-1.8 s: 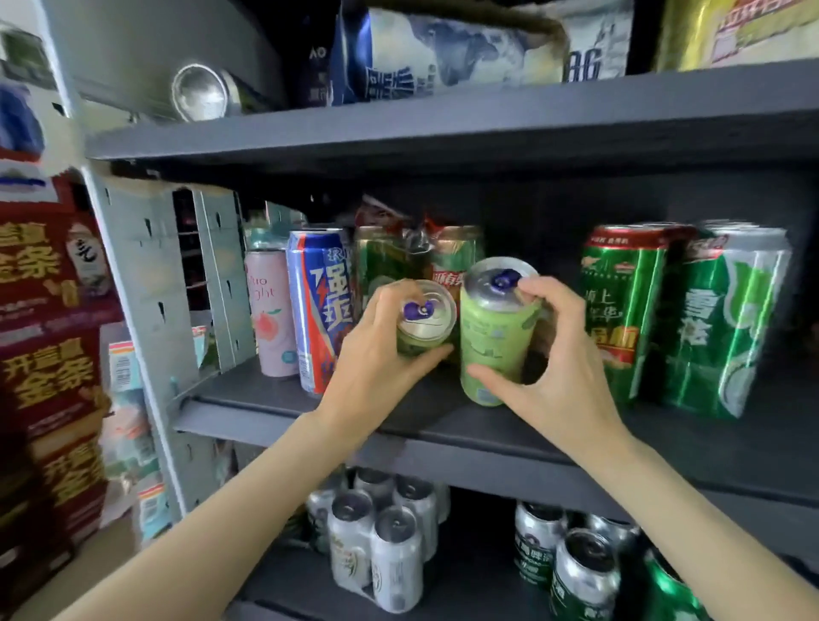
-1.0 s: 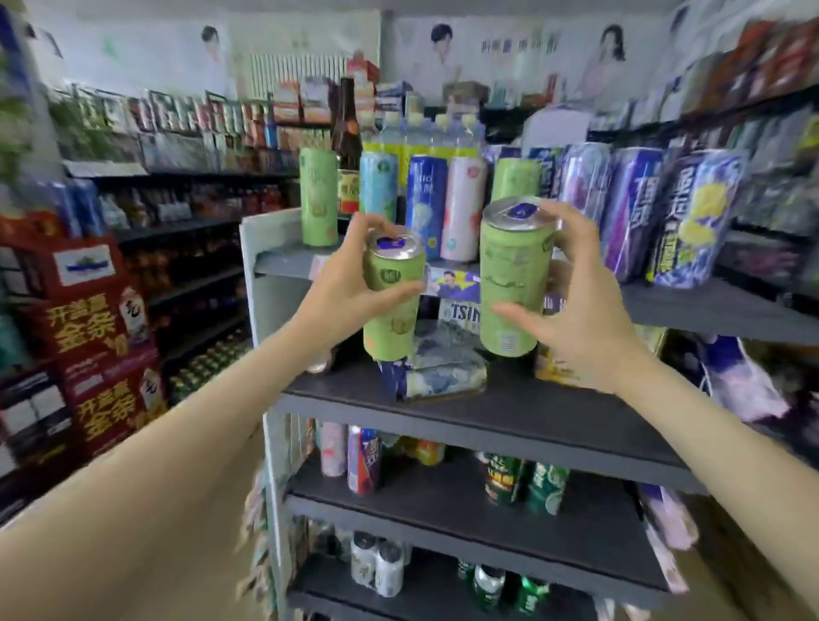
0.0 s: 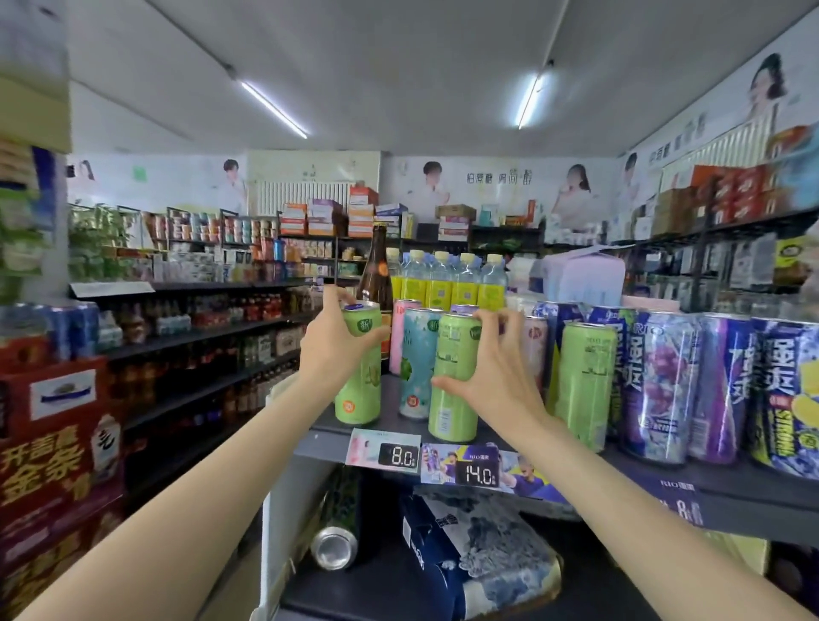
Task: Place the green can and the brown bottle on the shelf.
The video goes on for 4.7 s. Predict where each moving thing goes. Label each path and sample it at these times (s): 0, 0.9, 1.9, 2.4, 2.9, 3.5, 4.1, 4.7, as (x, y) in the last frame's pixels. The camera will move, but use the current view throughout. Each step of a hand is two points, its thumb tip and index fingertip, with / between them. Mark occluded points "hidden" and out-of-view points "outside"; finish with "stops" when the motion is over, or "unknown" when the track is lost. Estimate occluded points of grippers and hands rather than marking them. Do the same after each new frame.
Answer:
light green can: (360, 365) (356, 359) (356, 359) (356, 359) (356, 359) (358, 364) (411, 355) (418, 353)
light green can: (456, 378) (451, 376) (513, 381) (509, 381) (478, 373) (459, 365) stops
light green can: hidden hidden hidden hidden hidden (336, 357) (354, 352) (380, 348)
light blue can: (417, 362) (416, 371) (449, 347) (437, 342) (437, 342) (437, 342) hidden hidden
slim dark blue RIO can: (477, 369) (477, 369) (477, 369) (469, 365) (451, 356) stops
left hand: (389, 324)/(353, 304) (421, 333)/(428, 292) (448, 346)/(439, 298) (478, 387)/(453, 324) (416, 339)/(426, 311) (327, 344)/(318, 305) (370, 370)/(334, 321) (379, 338)/(349, 298)
right hand: (427, 376)/(469, 307) (430, 371)/(457, 309) (490, 374)/(513, 315) (493, 404)/(508, 314) (462, 394)/(478, 306) (345, 343)/(358, 289) (395, 341)/(398, 287) (405, 313)/(412, 293)

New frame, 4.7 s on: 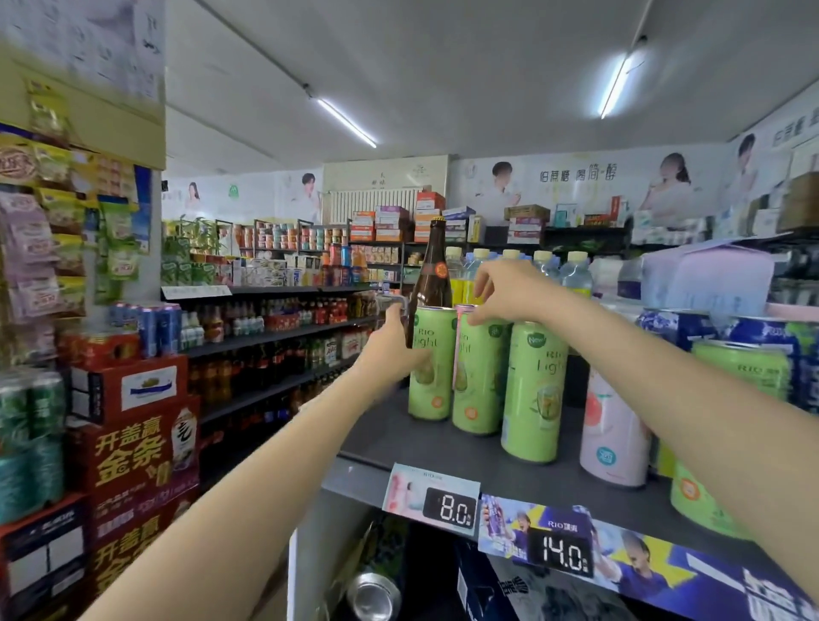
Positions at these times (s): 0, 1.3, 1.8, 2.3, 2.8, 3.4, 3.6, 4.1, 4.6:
brown glass beer bottle: (431, 284) (373, 188) hidden outside outside outside outside outside outside
left hand: (431, 351)/(399, 302) (411, 259)/(385, 209) (499, 546)/(402, 322) outside outside outside outside outside outside
right hand: (463, 322)/(472, 297) (401, 158)/(424, 147) (450, 233)/(498, 249) outside outside outside outside outside outside

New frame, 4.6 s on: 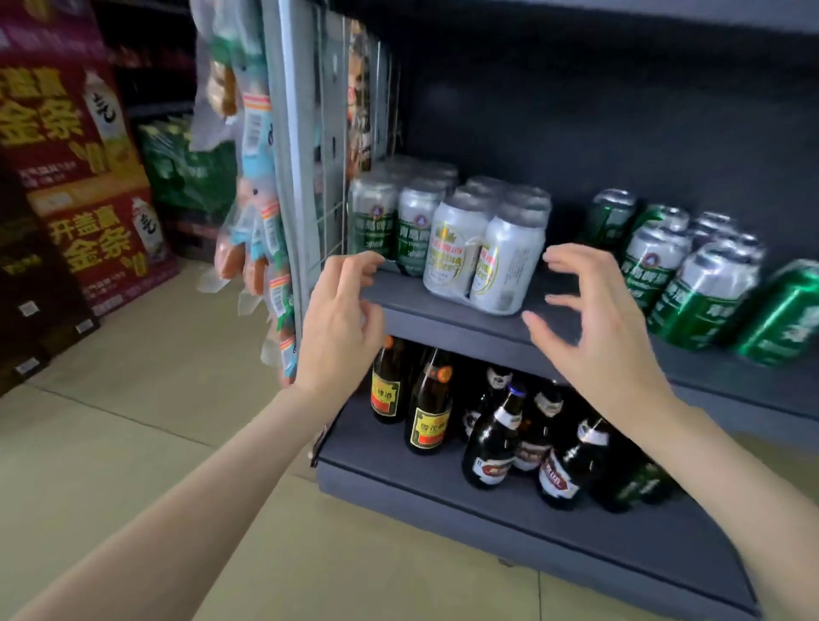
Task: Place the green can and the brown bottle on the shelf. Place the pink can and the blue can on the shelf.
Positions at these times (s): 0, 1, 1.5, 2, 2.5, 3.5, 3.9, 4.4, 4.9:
left hand: (362, 300)/(375, 259) outside outside outside unknown
right hand: (526, 312)/(539, 254) outside outside outside unknown

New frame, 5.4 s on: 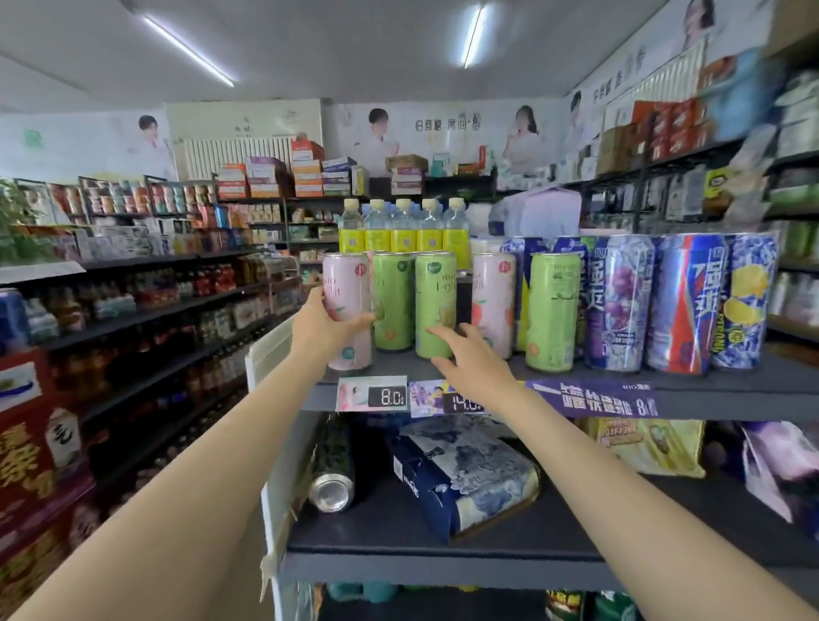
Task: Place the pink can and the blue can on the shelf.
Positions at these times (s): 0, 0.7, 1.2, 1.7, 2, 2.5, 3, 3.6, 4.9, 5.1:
light green can: (435, 303) (421, 304) (409, 302) (421, 300) stops
light green can: (552, 311) (552, 311) (552, 311) (545, 308) (486, 302) (364, 309) (363, 302) (323, 301) stops
pink peach can: (347, 311) (344, 302) (346, 299) stops
pink peach can: (493, 303) (493, 303) (493, 303) (493, 303) (493, 303) (493, 303) (486, 304) (391, 308) stops
blue and lime green Strong can: (333, 471) (333, 471) (333, 471) (333, 471) (333, 471) (333, 471) (333, 471) (333, 471) (350, 520) (358, 540)
left hand: (373, 312)/(337, 296) (369, 304)/(329, 280) (369, 301)/(333, 281) (374, 308)/(360, 274) (376, 315)/(364, 281) (362, 362)/(333, 308) (384, 348)/(341, 298) (345, 344)/(297, 300) (330, 524)/(333, 502) (291, 575)/(315, 529)
right hand: (433, 354)/(427, 322) (413, 331)/(438, 291) (402, 330)/(426, 299) (517, 313)/(551, 241) (459, 308)/(498, 239) (334, 297)/(358, 246) (467, 275)/(494, 249) (367, 280)/(388, 245) (412, 489)/(424, 456) (386, 511)/(396, 475)

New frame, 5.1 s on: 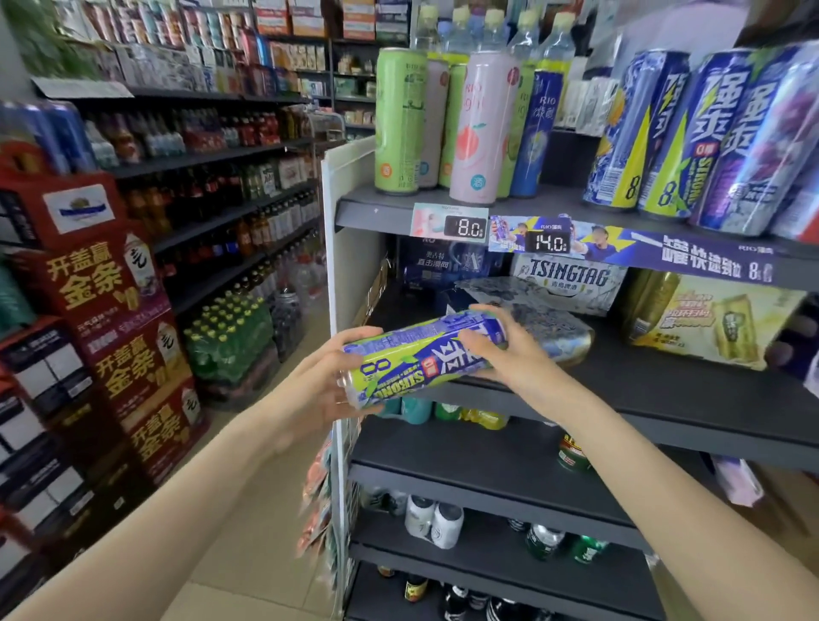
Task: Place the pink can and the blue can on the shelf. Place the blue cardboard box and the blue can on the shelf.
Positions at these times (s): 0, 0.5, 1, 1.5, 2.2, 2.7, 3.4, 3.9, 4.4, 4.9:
blue and lime green Strong can: (422, 357) (646, 94) (651, 136) (661, 144) stops
blue and white cardboard box: (531, 320) (531, 320) (531, 320) (531, 320) (524, 330) (549, 335) (552, 317) (544, 316) (581, 312) (585, 308)
left hand: (369, 365)/(387, 337) (449, 221)/(470, 212) (465, 247)/(474, 223) (412, 349)/(418, 323) (440, 351)/(434, 325) (496, 357)/(474, 342) (522, 285)/(476, 254) (487, 348)/(465, 292) (522, 337)/(504, 300) (472, 379)/(471, 369)
right hand: (454, 335)/(461, 311) (635, 12)/outside (632, 95)/(699, 15) (615, 245)/(613, 239) (538, 370)/(544, 325) (587, 379)/(611, 352) (609, 288)/(636, 275) (561, 370)/(596, 356) (605, 343)/(635, 345) (586, 407)/(592, 385)

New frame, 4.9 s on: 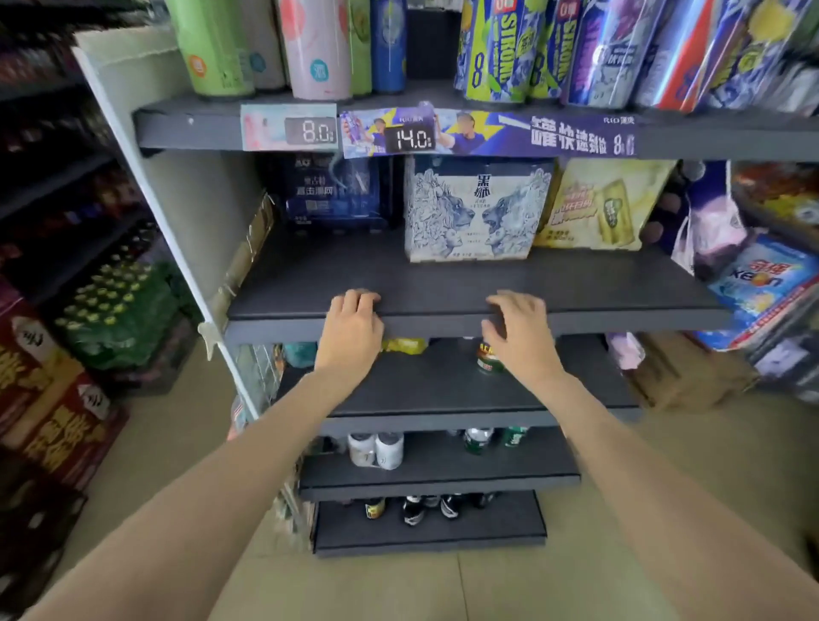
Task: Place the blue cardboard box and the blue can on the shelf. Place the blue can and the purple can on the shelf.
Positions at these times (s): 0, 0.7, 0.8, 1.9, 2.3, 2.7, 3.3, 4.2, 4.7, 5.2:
blue lemon Strong can: (749, 54) (749, 54) (749, 54) (749, 54) (778, 1) (753, 7) stops
purple Strong can: hidden hidden hidden (757, 12) (757, 12) (757, 12) (757, 12) (758, 13) (732, 15) (730, 17)
blue and yellow Strong can: hidden hidden hidden hidden hidden hidden (781, 1) outside stops
left hand: (369, 314)/(369, 304) (442, 451)/(433, 420) (509, 465)/(500, 430) (764, 84)/(755, 36) (801, 53)/(756, 1) (779, 56)/(736, 25) (777, 57)/(733, 24) (783, 57)/(735, 26) (781, 61)/(738, 14) (778, 61)/(736, 17)
right hand: (487, 320)/(492, 296) (671, 460)/(664, 411) (737, 472)/(721, 415) (808, 80)/(815, 28) (769, 59)/(755, 30) (709, 37)/(692, 25) (680, 50)/(685, 18) (729, 76)/(707, 36) (703, 74)/(693, 47) (694, 73)/(697, 49)

